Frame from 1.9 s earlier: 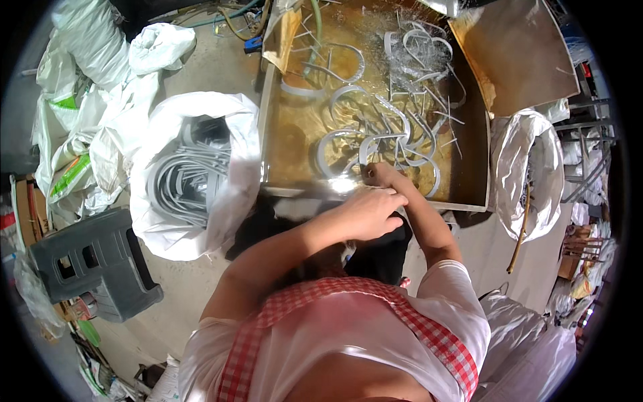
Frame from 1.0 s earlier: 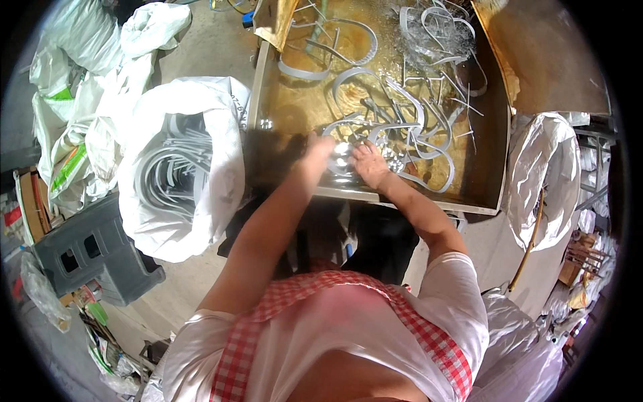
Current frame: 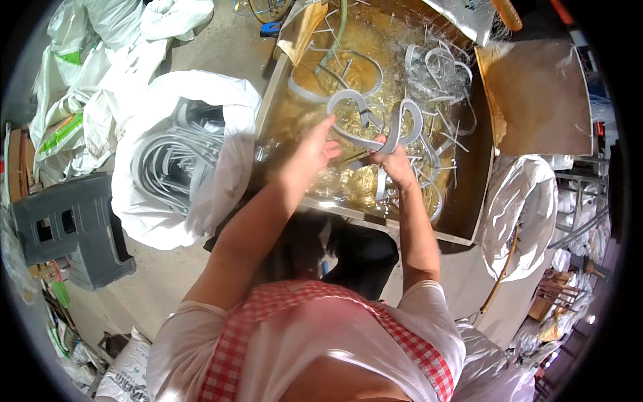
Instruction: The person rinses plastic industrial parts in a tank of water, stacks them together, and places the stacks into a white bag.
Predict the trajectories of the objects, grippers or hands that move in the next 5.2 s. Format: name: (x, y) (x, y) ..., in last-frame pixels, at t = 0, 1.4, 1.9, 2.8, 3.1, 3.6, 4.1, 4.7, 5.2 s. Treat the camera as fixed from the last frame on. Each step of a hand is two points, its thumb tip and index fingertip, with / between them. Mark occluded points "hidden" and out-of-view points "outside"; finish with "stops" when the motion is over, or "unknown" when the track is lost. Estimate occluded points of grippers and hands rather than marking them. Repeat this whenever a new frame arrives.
stack of grey curved plastic parts: (374, 123) (349, 111) (344, 100) (365, 185) (348, 192) (322, 107) (334, 91) (315, 113) (322, 134)
left hand: (334, 121)/(325, 123) (335, 133)/(334, 130) (303, 139)/(309, 133) (301, 229)/(319, 207) (283, 235)/(302, 196) (318, 141)/(310, 143) (353, 144)/(356, 126) (325, 131)/(325, 132) (324, 130)/(331, 122)
right hand: (372, 160)/(371, 151) (422, 145)/(430, 140) (381, 138)/(365, 143) (386, 123)/(359, 109) (410, 124)/(393, 112) (417, 133)/(413, 134) (387, 160)/(388, 150) (369, 155)/(374, 148) (355, 149)/(356, 145)

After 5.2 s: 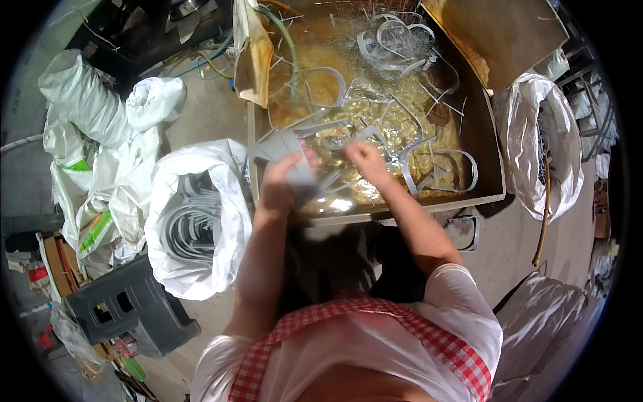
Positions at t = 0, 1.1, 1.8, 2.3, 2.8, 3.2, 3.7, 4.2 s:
stack of grey curved plastic parts: (293, 161) (310, 157) (298, 157) (302, 159) (316, 156) (312, 155) (339, 184) (344, 147)
left hand: (296, 156)/(303, 146) (333, 172)/(332, 149) (256, 166)/(280, 138) (317, 150)/(323, 145) (336, 149)/(341, 142) (304, 142)/(327, 133) (349, 186)/(371, 180) (300, 140)/(287, 116)
right hand: (344, 158)/(344, 154) (321, 136)/(326, 121) (381, 148)/(402, 139) (369, 145)/(372, 129) (365, 147)/(361, 144) (353, 184)/(344, 185) (338, 144)/(328, 128) (363, 121)/(357, 121)

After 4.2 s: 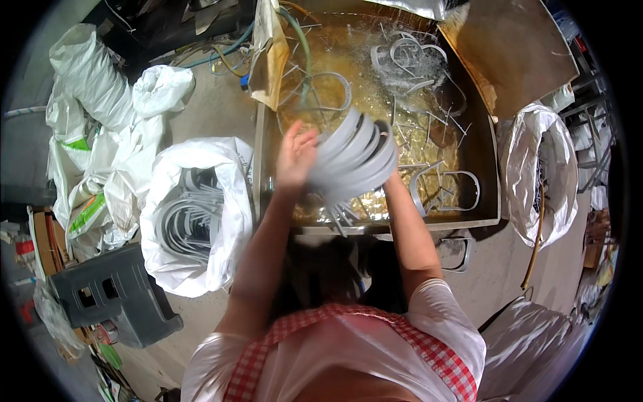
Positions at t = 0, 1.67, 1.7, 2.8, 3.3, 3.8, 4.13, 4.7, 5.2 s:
stack of grey curved plastic parts: (352, 159) (365, 135) (371, 142) (194, 225) (210, 217) (195, 234) (209, 222) (197, 225) (197, 225)
left hand: (313, 148)/(301, 122) (348, 169)/(320, 136) (355, 171)/(324, 132) (181, 210)/(183, 207) (201, 214)/(205, 199) (186, 220)/(193, 202) (210, 215)/(214, 192) (228, 259)/(235, 234) (202, 261)/(201, 244)
right hand: (372, 135)/(366, 134) (485, 161)/(502, 133) (461, 165)/(477, 131) (240, 210)/(239, 206) (240, 213)/(245, 209) (241, 218)/(243, 211) (247, 216)/(262, 179) (240, 217)/(246, 187) (259, 172)/(264, 164)

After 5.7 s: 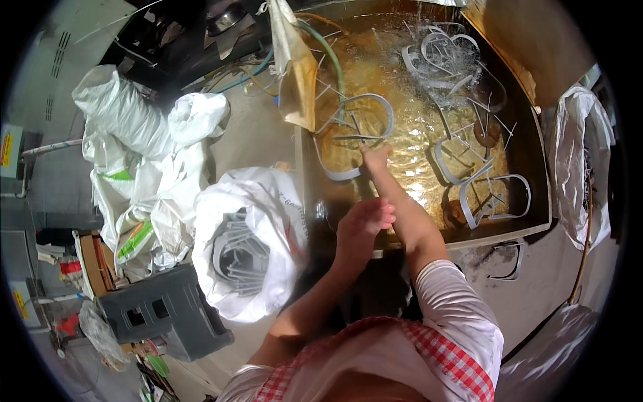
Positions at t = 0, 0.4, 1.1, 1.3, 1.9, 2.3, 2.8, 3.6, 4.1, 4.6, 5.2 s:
stack of grey curved plastic parts: (354, 134) (362, 130) (362, 165) (374, 161) (392, 175) (385, 171) (371, 174) (392, 236) (376, 217) (371, 155) (404, 168)
left hand: (380, 212)/(384, 203) (365, 192)/(366, 184) (394, 188)/(393, 184) (398, 198)/(399, 196) (394, 205)/(392, 203) (400, 190)/(395, 170) (383, 186)/(382, 179) (360, 292)/(365, 261) (353, 271)/(355, 243) (397, 203)/(389, 188) (411, 201)/(408, 179)
right hand: (361, 147)/(383, 142) (372, 132)/(380, 130) (453, 192)/(454, 175) (453, 195)/(453, 188) (453, 195)/(471, 183) (457, 192)/(462, 180) (452, 163)/(448, 161) (450, 162)/(419, 170) (465, 153)/(458, 147) (455, 157)/(459, 160) (451, 172)/(446, 171)

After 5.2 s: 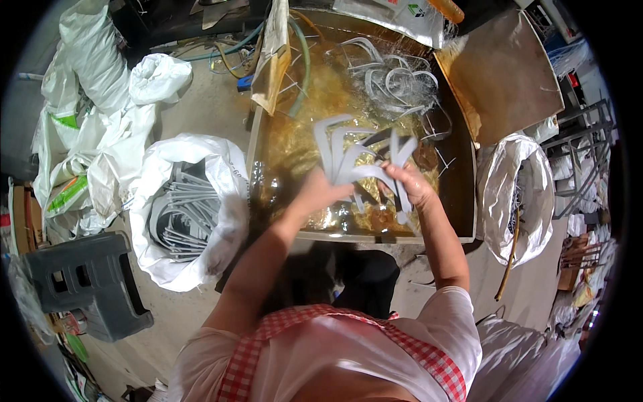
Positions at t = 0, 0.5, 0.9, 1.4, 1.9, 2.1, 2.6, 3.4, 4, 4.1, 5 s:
stack of grey curved plastic parts: (347, 159) (346, 172) (337, 172) (347, 195) (340, 210) (340, 201) (355, 130) (324, 113) (299, 102) (303, 100) (340, 128)
left hand: (349, 187)/(349, 169) (335, 158)/(348, 159) (314, 161)/(351, 148) (355, 207)/(381, 195) (339, 222)/(369, 215) (336, 182)/(352, 185) (339, 159)/(312, 128) (307, 146)/(297, 136) (282, 140)/(282, 137) (283, 140)/(277, 140) (308, 210)/(253, 139)
right hand: (387, 168)/(382, 168) (373, 203)/(372, 199) (362, 201)/(354, 196) (357, 175)/(342, 138) (348, 188)/(337, 164) (354, 179)/(350, 161) (379, 152)/(377, 151) (394, 189)/(360, 176) (314, 197)/(312, 194) (327, 192)/(325, 189) (358, 154)/(360, 131)

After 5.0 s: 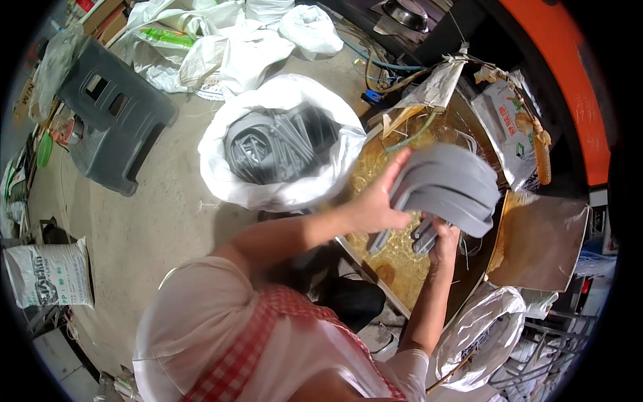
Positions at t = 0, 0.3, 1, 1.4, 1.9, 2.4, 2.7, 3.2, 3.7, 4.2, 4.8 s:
stack of grey curved plastic parts: (447, 189) (325, 73) (318, 119) (314, 129) (319, 130) (301, 131) (273, 126) (290, 127) (290, 118) (293, 127) (288, 135)
large white woven bag: (281, 143) (281, 143) (291, 144) (288, 132) stops
left hand: (409, 219)/(406, 149) (287, 114)/(272, 74) (293, 86)/(316, 73) (340, 121)/(339, 119) (355, 111)/(357, 105) (333, 120)/(338, 111) (297, 148)/(297, 145) (264, 173)/(266, 167) (275, 169)/(291, 164) (252, 180)/(266, 180) (245, 174)/(266, 167)
right hand: (435, 213)/(443, 201) (355, 115)/(370, 99) (375, 104)/(379, 109) (374, 80)/(380, 84) (350, 58)/(359, 57) (398, 121)/(400, 117) (380, 205)/(380, 204) (358, 198)/(357, 189) (302, 157)/(303, 128) (322, 154)/(323, 112) (317, 157)/(316, 131)

